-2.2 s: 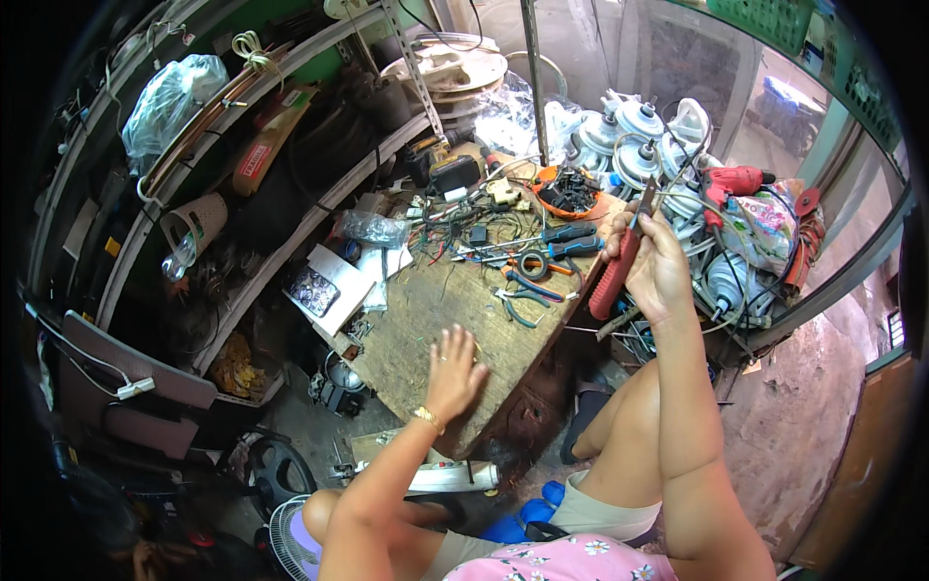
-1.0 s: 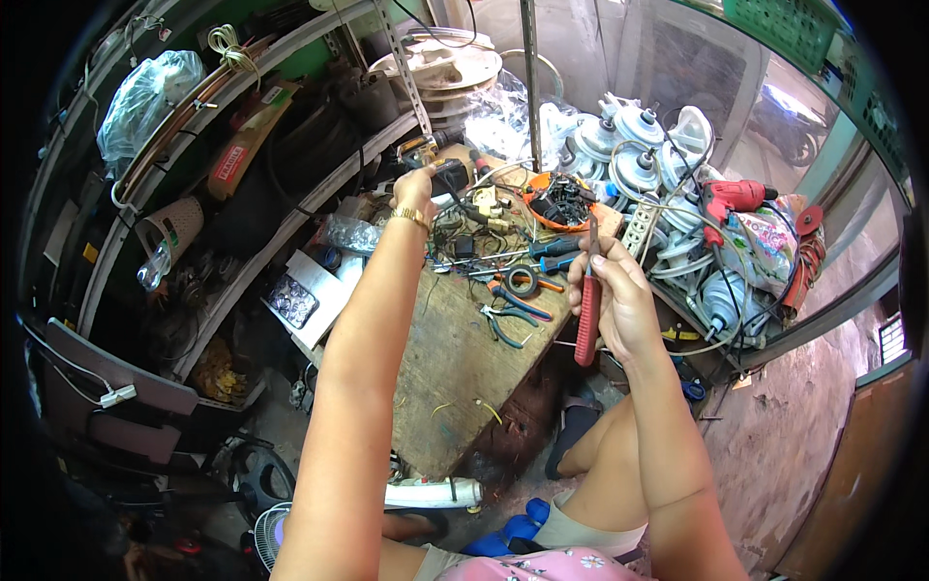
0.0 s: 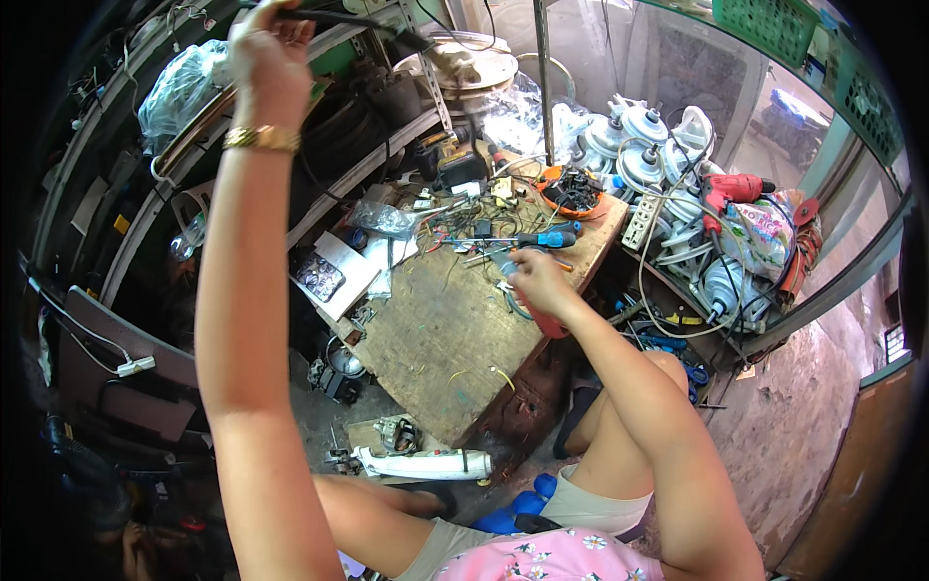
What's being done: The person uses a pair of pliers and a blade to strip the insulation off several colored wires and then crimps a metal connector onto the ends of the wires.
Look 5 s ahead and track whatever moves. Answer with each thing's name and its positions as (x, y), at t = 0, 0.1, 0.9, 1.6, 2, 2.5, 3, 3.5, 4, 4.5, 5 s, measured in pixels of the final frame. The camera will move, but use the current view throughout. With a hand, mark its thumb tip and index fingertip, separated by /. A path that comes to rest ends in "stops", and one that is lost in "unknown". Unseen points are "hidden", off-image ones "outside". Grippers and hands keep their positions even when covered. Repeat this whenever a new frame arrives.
red utility knife: (537, 308) (497, 300) (484, 339) stops
teal-handled cutting pliers: (512, 301) (515, 298) (525, 286) (541, 421) (537, 432) (550, 441) (543, 458) (540, 451) (545, 449) (536, 462) (528, 447)
black cable with plastic connector: (331, 17) (289, 71) (439, 413) (476, 439) (489, 444) (505, 451) (506, 456) (503, 451) (507, 451) (486, 447) (487, 447)
left hand: (259, 10)/(264, 3) (201, 44)/(220, 28) (428, 421)/(453, 418) (479, 441)/(483, 446) (494, 445)/(496, 449) (508, 452)/(510, 457) (508, 456)/(510, 460) (501, 455)/(503, 449) (508, 455)/(509, 450) (485, 452)/(489, 450) (490, 453)/(494, 452)
right hand: (508, 278)/(503, 263) (494, 294)/(487, 280) (530, 304)/(537, 295) (547, 442)/(532, 427) (546, 456)/(533, 445) (534, 454)/(541, 456) (528, 464)/(535, 476) (523, 463)/(519, 461) (528, 457)/(535, 465) (525, 478)/(523, 457) (518, 460)/(519, 441)

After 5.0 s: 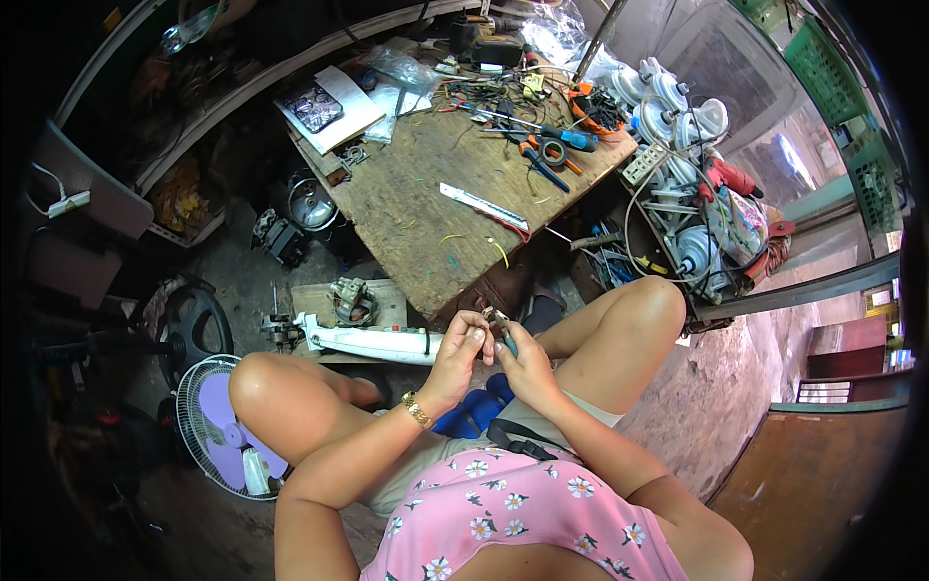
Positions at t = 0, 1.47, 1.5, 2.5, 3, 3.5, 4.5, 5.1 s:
teal-handled cutting pliers: (505, 337) (516, 333) (517, 334) (522, 336) (531, 344) (558, 305) (561, 305) (538, 193)
black cable with plastic connector: (480, 322) (478, 323) (478, 323) (490, 328) (472, 301) (459, 263) (416, 253) (383, 211)
left hand: (483, 329)/(486, 330) (473, 322)/(479, 320) (475, 322)/(481, 320) (492, 327)/(495, 324) (473, 296)/(478, 291) (404, 202)/(435, 205) (459, 273)/(466, 255) (427, 250)/(441, 222)
right hand: (500, 347)/(502, 326) (515, 343)/(503, 317) (512, 345)/(501, 319) (507, 347)/(509, 335) (512, 354)/(511, 352) (506, 324)/(523, 305) (496, 320)/(511, 300) (518, 203)/(527, 179)

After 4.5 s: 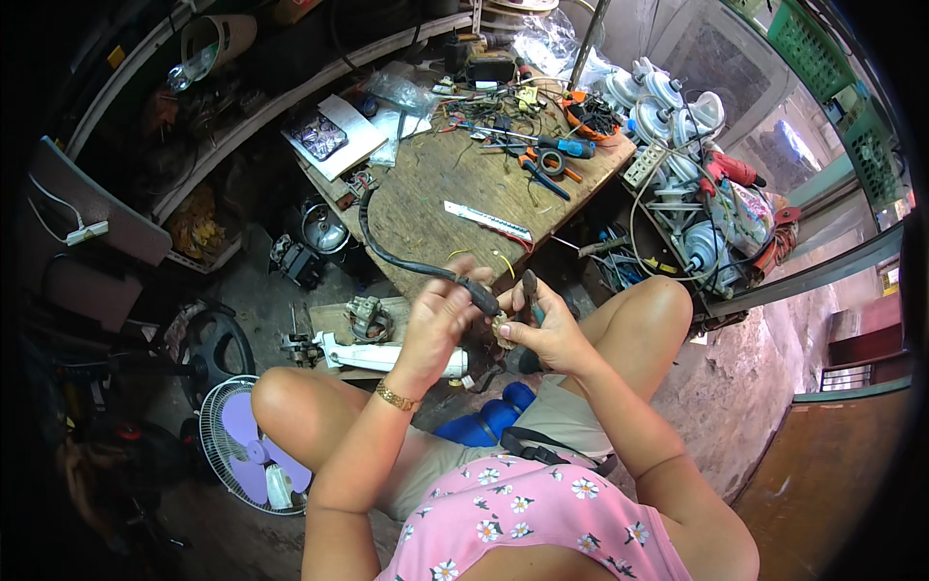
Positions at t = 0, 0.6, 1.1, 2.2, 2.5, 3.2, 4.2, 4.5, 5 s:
red utility knife: (489, 222) (489, 222) (495, 209) (466, 274) (465, 281) (458, 260) (455, 260) (453, 267) (444, 272)
teal-handled cutting pliers: (533, 301) (529, 203) stops
black cable with plastic connector: (421, 267) (386, 230) (418, 225) (384, 234) (392, 228) (398, 225) (384, 242) (368, 235) (376, 250)
left hand: (461, 284)/(469, 267) (428, 264)/(442, 237) (425, 263)/(449, 243) (435, 275)/(436, 253) (435, 273)/(439, 250) (458, 287)/(448, 270) (445, 283)/(440, 266) (426, 273)/(420, 253) (416, 274)/(416, 262)
right hand: (500, 327)/(514, 307) (520, 214)/(528, 190) (497, 221)/(497, 206) (468, 288)/(487, 269) (484, 282)/(490, 267) (480, 268)/(488, 265) (467, 275)/(472, 273) (464, 284)/(469, 282) (458, 291)/(459, 285)

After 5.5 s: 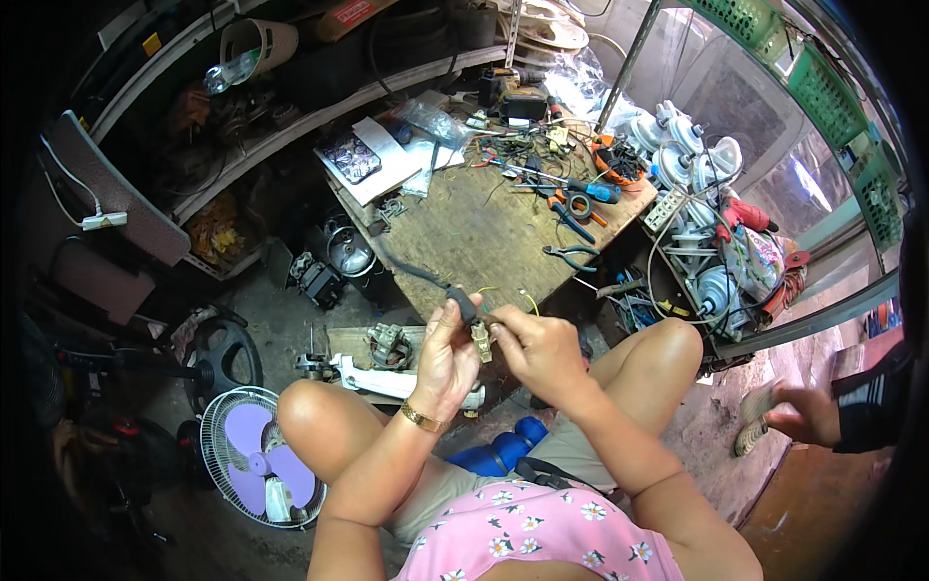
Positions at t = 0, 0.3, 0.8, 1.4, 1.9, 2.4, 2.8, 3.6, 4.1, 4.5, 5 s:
red utility knife: (488, 317) (524, 321) (552, 316) (556, 315) (562, 305) (575, 254) (512, 239) (515, 254) stops
teal-handled cutting pliers: (570, 256) (570, 256) (570, 256) (570, 256) (570, 256) (570, 256) (570, 256) (586, 237) (513, 321) stops
black cable with plastic connector: (434, 280) (464, 291) (480, 297) (475, 303) (497, 305) (487, 317) (457, 282) (437, 280) (426, 286) (415, 290) (417, 295)
left hand: (449, 303)/(458, 297) (457, 304)/(477, 316) (463, 308)/(488, 325) (467, 319)/(487, 330) (481, 320)/(496, 333) (473, 318)/(494, 331) (440, 300)/(459, 290) (441, 297)/(461, 285) (441, 300)/(449, 285) (447, 302)/(450, 286) (455, 306)/(456, 288)
right hand: (502, 328)/(500, 319) (535, 326)/(526, 310) (519, 361)/(525, 333) (519, 360)/(530, 332) (527, 361)/(532, 328) (560, 274)/(567, 250) (505, 238)/(512, 215) (593, 229)/(583, 236) (533, 346)/(524, 324) (531, 344)/(521, 324) (536, 345)/(529, 330)

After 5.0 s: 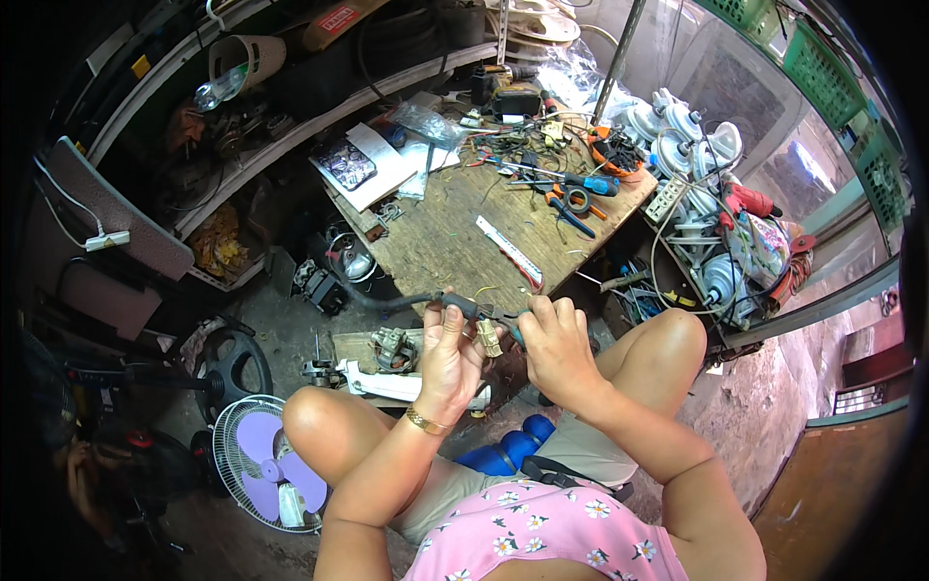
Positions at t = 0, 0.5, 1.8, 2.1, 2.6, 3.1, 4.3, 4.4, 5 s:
teal-handled cutting pliers: (507, 324) (517, 339) (526, 331) (512, 336) (526, 350) (532, 357) (536, 346) (562, 327) (577, 328)
black cable with plastic connector: (414, 299) (435, 293) (429, 300) (427, 299) (441, 285) (481, 276) (474, 285) (475, 287) (423, 295)
left hand: (451, 309)/(453, 290) (457, 304)/(468, 289) (477, 318)/(477, 313) (479, 313)/(481, 308) (499, 325)/(497, 314) (516, 318)/(500, 323) (498, 325)/(492, 312) (485, 329)/(485, 314) (436, 306)/(440, 288)
right hand: (535, 343)/(528, 329) (527, 365)/(518, 360) (545, 356)/(535, 331) (537, 358)/(525, 332) (528, 369)/(520, 363) (528, 387)/(530, 374) (538, 374)/(542, 359) (552, 359)/(556, 347) (582, 348)/(577, 342)

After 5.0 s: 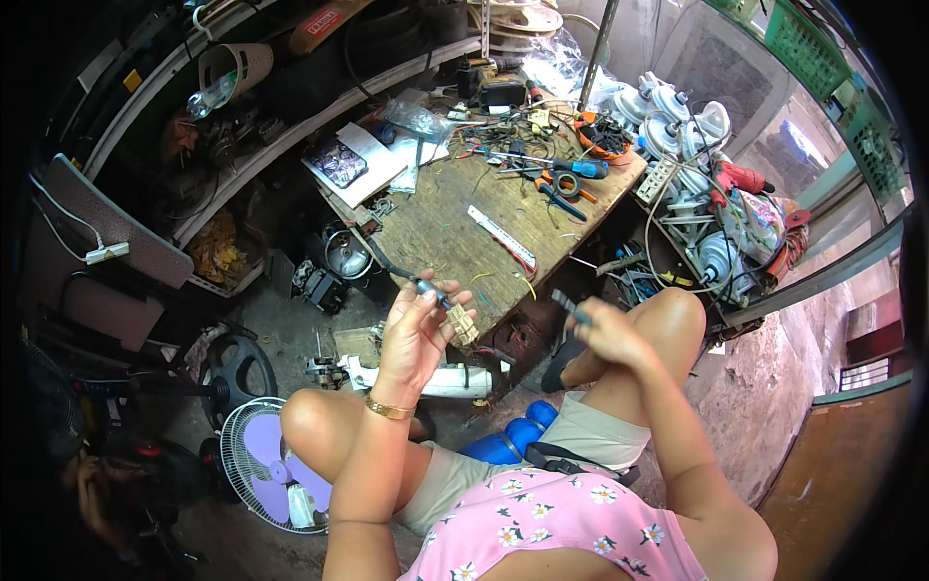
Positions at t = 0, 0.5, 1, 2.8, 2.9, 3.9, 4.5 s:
teal-handled cutting pliers: (573, 309) (567, 220) (567, 220) (564, 227) (565, 224) (520, 352) (528, 316)
black cable with plastic connector: (417, 282) (408, 265) (414, 274) (454, 296) (455, 296) (503, 311) (504, 292)
left hand: (430, 291)/(434, 274) (445, 279)/(426, 253) (468, 299)/(458, 267) (467, 299)/(459, 289) (465, 301)/(457, 291) (501, 327)/(498, 323) (503, 309)/(493, 295)
right hand: (579, 330)/(574, 324) (520, 252)/(520, 240) (502, 313)/(504, 298) (568, 238)/(566, 230) (565, 241)/(560, 233) (529, 371)/(511, 362) (518, 322)/(516, 337)

